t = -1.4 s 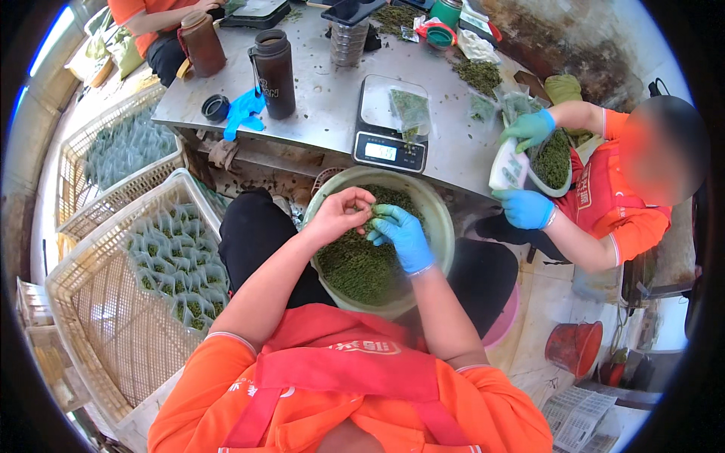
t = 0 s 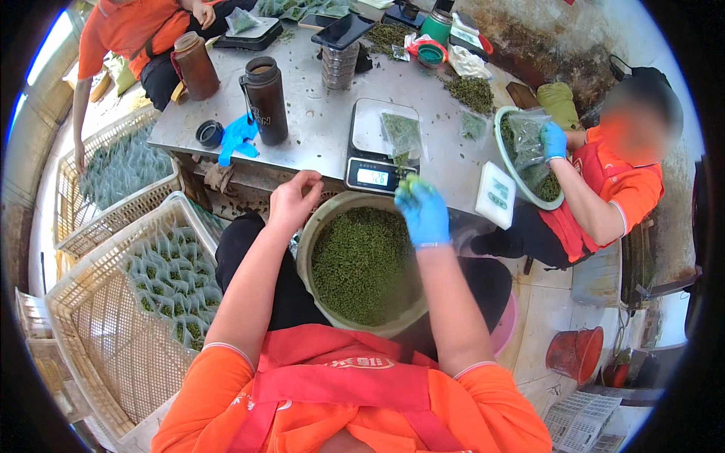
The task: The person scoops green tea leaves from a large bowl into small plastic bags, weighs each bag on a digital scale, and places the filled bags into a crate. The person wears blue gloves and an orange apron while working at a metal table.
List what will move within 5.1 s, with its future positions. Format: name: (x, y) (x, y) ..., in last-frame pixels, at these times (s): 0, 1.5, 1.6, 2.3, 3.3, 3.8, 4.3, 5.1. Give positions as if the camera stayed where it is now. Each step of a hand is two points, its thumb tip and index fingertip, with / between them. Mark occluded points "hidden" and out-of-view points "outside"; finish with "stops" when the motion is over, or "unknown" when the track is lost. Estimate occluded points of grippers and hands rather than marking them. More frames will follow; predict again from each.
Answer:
small clear plastic bag of green leaves: (401, 136) (332, 166) (337, 166) (320, 169) (124, 330) hidden hidden hidden
small clear plastic bag of green leaves: hidden hidden hidden (458, 106) (386, 128) stops
left hand: (318, 183)/(315, 176) (321, 191)/(322, 161) (323, 189)/(325, 162) (336, 180)/(309, 157) (131, 322)/(126, 329) (164, 297)/(139, 294) (346, 240)/(345, 231) (344, 202)/(342, 192)
right hand: (412, 184)/(408, 176) (332, 190)/(328, 183) (334, 192)/(332, 187) (450, 120)/(452, 123) (376, 245)/(369, 233) (372, 272)/(378, 256) (384, 264)/(383, 250) (390, 167)/(388, 146)

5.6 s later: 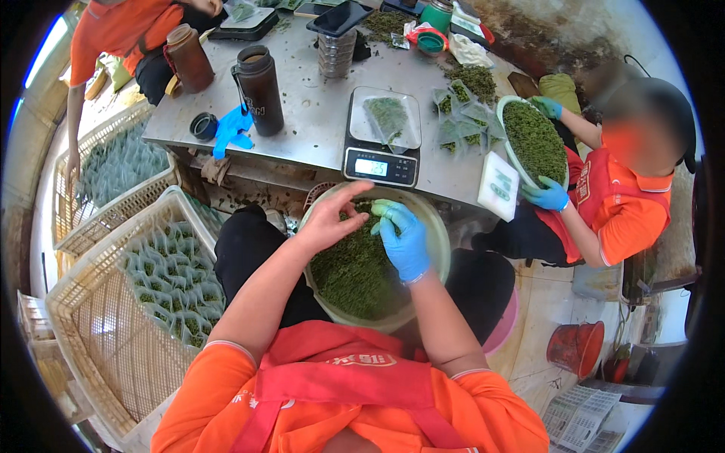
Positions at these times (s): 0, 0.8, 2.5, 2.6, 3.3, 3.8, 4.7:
left hand: (365, 212)/(368, 187) (362, 212)/(361, 201) (360, 224)/(358, 218) (360, 222)/(357, 219) (361, 234)/(367, 220) (362, 216)/(361, 206) (365, 229)/(359, 224)
right hand: (383, 217)/(377, 205) (396, 168)/(397, 160) (412, 165)/(407, 154) (409, 176)/(405, 166) (388, 233)/(385, 226) (400, 148)/(403, 137) (376, 231)/(376, 227)

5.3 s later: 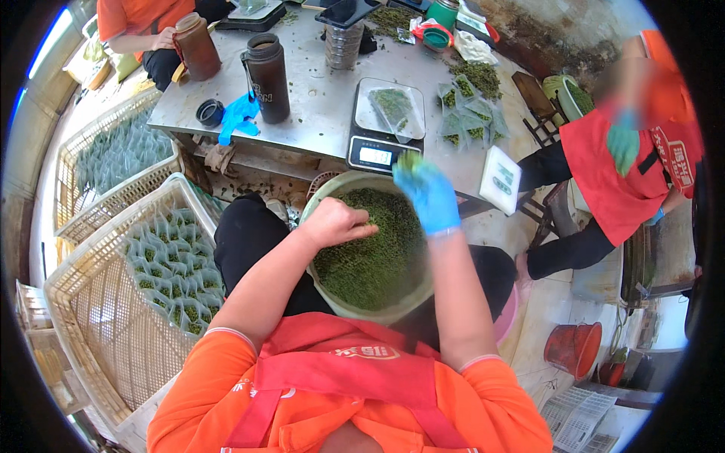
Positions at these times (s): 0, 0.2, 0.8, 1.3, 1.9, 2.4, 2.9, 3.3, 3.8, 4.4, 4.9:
small clear plastic bag of green leaves: (392, 110) (392, 110) (389, 103) (340, 149) (327, 147) (324, 144) (269, 163) (122, 298) hidden hidden hidden
small clear plastic bag of green leaves: hidden hidden hidden hidden hidden (470, 82) (400, 110) stops
left hand: (374, 230)/(352, 225) (367, 217)/(348, 217) (334, 153)/(329, 147) (328, 175)/(324, 140) (335, 163)/(315, 140) (336, 158)/(308, 135) (260, 164)/(265, 158) (127, 301)/(126, 306) (189, 316)/(158, 304) (350, 222)/(351, 212) (334, 188)/(331, 177)
right hand: (417, 169)/(409, 159) (414, 174)/(408, 165) (393, 130)/(398, 123) (340, 176)/(337, 162) (415, 114)/(408, 102) (466, 83)/(474, 73) (424, 195)/(429, 174) (376, 246)/(373, 233) (370, 264)/(374, 248) (380, 256)/(379, 242) (401, 155)/(403, 132)

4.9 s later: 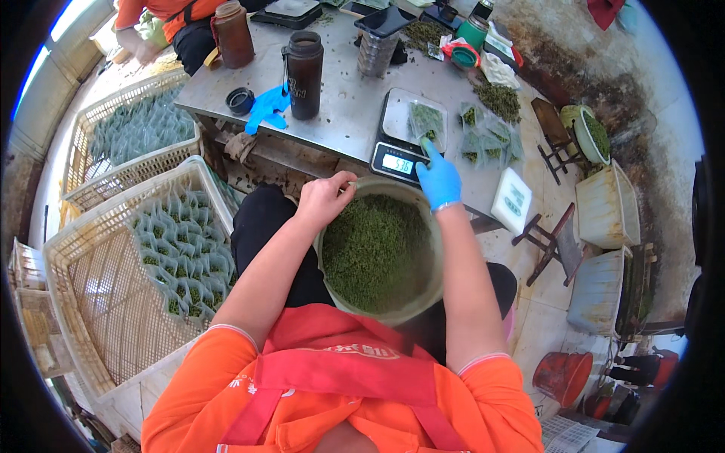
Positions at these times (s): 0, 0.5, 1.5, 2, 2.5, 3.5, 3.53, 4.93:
small clear plastic bag of green leaves: (425, 122) (425, 122) (426, 119) (368, 152) (364, 161) (346, 149) (344, 149) hidden
small clear plastic bag of green leaves: hidden hidden hidden hidden hidden (443, 113) (427, 119) (419, 125)
left hand: (353, 189)/(351, 178) (361, 195)/(360, 187) (360, 184)/(359, 177) (358, 174)/(347, 146) (355, 178)/(354, 149) (349, 159)/(332, 144) (343, 158)/(327, 144) (180, 309)/(153, 293)
right hand: (420, 166)/(424, 144) (415, 161)/(425, 134) (418, 147)/(422, 136) (363, 175)/(364, 162) (357, 181)/(350, 167) (436, 133)/(438, 117) (431, 142)/(433, 126) (387, 255)/(388, 253)

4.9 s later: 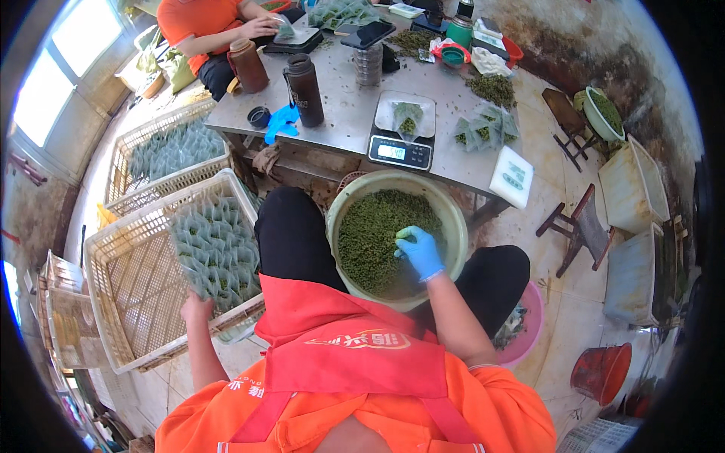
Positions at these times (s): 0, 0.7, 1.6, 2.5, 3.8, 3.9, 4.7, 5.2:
left hand: (210, 299)/(187, 285) (342, 176)/(342, 161) (382, 204)/(384, 204) (371, 193)/(371, 189) (370, 195)/(369, 191) (368, 196)/(367, 191) (386, 217)/(390, 208) (383, 213)/(387, 210)
right hand: (397, 240)/(398, 238) (403, 151)/(406, 127) (403, 197)/(403, 192) (414, 145)/(411, 129) (415, 216)/(416, 212) (420, 226)/(422, 223) (398, 211)/(395, 206) (397, 212)/(394, 207)

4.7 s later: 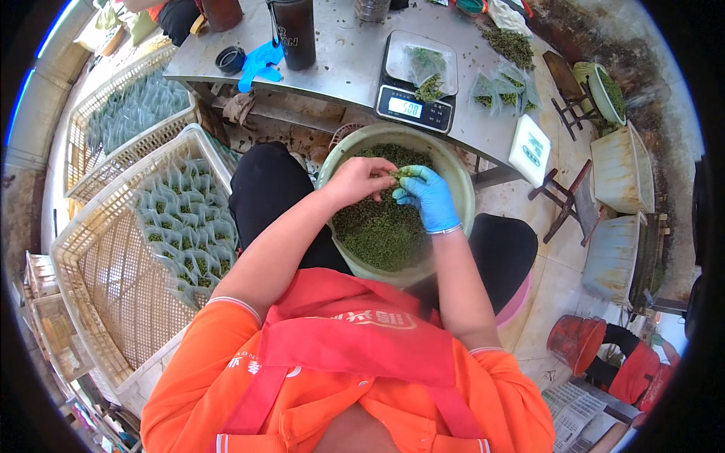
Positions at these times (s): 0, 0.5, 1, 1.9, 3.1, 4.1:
small clear plastic bag of green leaves: (427, 69) (427, 69) (427, 69) (427, 69) (359, 94) (365, 102)
left hand: (390, 184)/(394, 172) (388, 182)/(391, 176) (377, 167)/(377, 161) (386, 186)/(367, 186) (360, 119)/(344, 92) (357, 122)/(352, 90)
right hand: (405, 178)/(400, 171) (405, 182)/(402, 174) (434, 131)/(430, 116) (405, 182)/(404, 173) (363, 122)/(359, 109) (362, 131)/(351, 113)

